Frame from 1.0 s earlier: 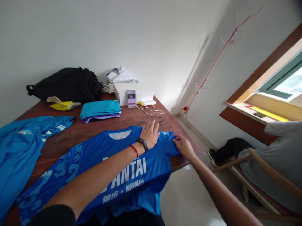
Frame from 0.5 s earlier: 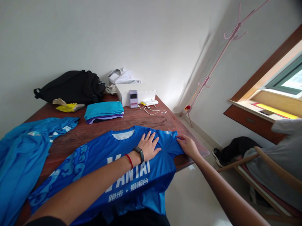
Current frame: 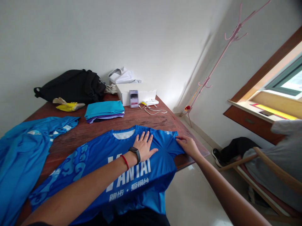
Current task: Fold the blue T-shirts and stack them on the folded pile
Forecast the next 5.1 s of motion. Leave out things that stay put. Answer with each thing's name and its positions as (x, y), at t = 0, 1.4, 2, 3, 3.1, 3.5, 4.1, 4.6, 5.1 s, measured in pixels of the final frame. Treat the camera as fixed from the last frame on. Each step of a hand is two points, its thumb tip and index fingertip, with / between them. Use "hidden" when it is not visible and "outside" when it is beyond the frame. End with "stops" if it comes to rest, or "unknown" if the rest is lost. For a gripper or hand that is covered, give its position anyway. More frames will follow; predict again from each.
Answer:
left hand: (158, 149)/(152, 135) (159, 132)/(156, 132) (155, 128)/(152, 131) (158, 156)/(160, 139) (156, 153)/(157, 138) unknown
right hand: (178, 139)/(176, 138) (174, 137)/(173, 137) (172, 137)/(172, 132) (155, 155)/(151, 143) (157, 156)/(153, 142) (173, 144)/(172, 137) (167, 141)/(171, 139) (160, 140)/(166, 142) (150, 160)/(157, 157)

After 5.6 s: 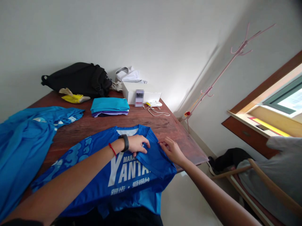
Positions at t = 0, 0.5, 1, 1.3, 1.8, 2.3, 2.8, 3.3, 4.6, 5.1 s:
blue Yantai Marathon T-shirt: (130, 181) (131, 181) (130, 180) (130, 180) (136, 176) stops
left hand: (148, 152)/(150, 150) (144, 157)/(145, 154) (146, 130)/(153, 128) (149, 128)/(152, 128) (149, 122)/(151, 125) (165, 154)/(168, 143) (158, 138)/(156, 129) (158, 137)/(156, 128) (157, 137)/(156, 128) (144, 131)/(142, 123)
right hand: (161, 144)/(158, 145) (162, 146)/(157, 140) (173, 166)/(173, 164) (175, 162)/(174, 163) (176, 158)/(170, 155) (177, 157)/(172, 152) (174, 167)/(169, 155) (180, 160)/(177, 156) (180, 162)/(172, 156) (178, 149)/(172, 146)

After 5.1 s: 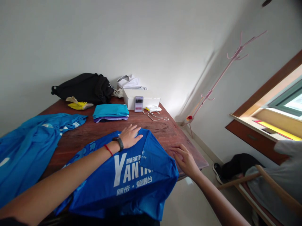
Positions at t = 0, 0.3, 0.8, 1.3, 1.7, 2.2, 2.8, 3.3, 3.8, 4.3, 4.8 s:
blue Yantai Marathon T-shirt: (135, 181) (134, 183) (122, 187) (123, 193) (126, 187) (127, 187) (130, 183) (132, 183) stops
left hand: (142, 135)/(140, 128) (80, 154)/(79, 145) (58, 182)/(53, 177) (74, 165)/(72, 166) (95, 156)/(102, 151) (95, 144)/(101, 140) (94, 148)/(98, 147) (103, 142)/(102, 144) (102, 146)/(97, 146) (104, 146)/(99, 144) (105, 144)/(100, 145)
right hand: (175, 153)/(169, 150) (160, 154)/(154, 152) (112, 191)/(103, 193) (111, 192)/(103, 190) (92, 185)/(102, 162) (100, 174)/(110, 154) (94, 194)/(93, 190) (114, 161)/(115, 155) (116, 160)/(122, 160) (122, 164)/(124, 156) (101, 209)/(101, 179)

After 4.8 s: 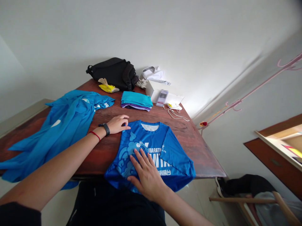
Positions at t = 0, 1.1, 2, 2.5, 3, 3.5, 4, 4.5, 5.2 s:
blue Yantai Marathon T-shirt: (151, 169) (153, 170) (150, 165) (151, 165) (151, 167) (152, 168) (152, 167) (152, 167) (147, 156)
left hand: (131, 128)/(125, 127) (148, 148)/(146, 150) (136, 137)/(139, 125) (130, 153)/(139, 134) (112, 183)/(130, 157) (111, 179)/(125, 156) (133, 129)/(128, 120) (133, 126)/(126, 124) (131, 115)/(127, 113)
right hand: (128, 180)/(129, 157) (167, 152)/(162, 149) (147, 169)/(142, 156) (147, 170)/(142, 155) (147, 169)/(142, 156) (148, 171)/(143, 157) (175, 131)/(174, 132) (166, 129)/(173, 130) (165, 120)/(170, 121)

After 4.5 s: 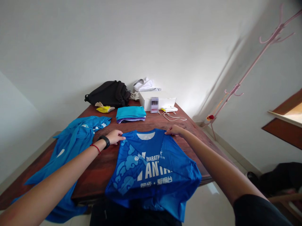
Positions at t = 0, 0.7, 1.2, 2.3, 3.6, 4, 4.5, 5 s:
blue Yantai Marathon T-shirt: (155, 176) (149, 166) (148, 162) (149, 165) (144, 166) (144, 167) (141, 165) (142, 162)
left hand: (129, 139)/(123, 139) (127, 129)/(124, 128) (118, 140)/(114, 137) (103, 193)/(108, 191) (163, 158)/(156, 163) (159, 155)/(155, 159) (151, 177)/(149, 164) (149, 171)/(155, 171)
right hand: (164, 134)/(171, 134) (161, 126)/(166, 125) (170, 129)/(172, 130) (184, 193)/(188, 194) (163, 189)/(162, 172) (158, 186)/(158, 165) (149, 169)/(152, 165) (154, 169)/(149, 165)

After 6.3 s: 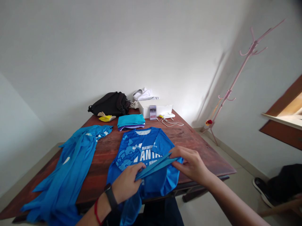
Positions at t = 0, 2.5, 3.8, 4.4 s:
blue Yantai Marathon T-shirt: (144, 168) (148, 157) stops
left hand: (138, 179)/(147, 171) (119, 129)/(119, 131) (147, 140)/(146, 134) (133, 142)/(129, 135)
right hand: (171, 160)/(170, 161) (173, 128)/(174, 130) (149, 139)/(150, 133) (161, 137)/(164, 132)

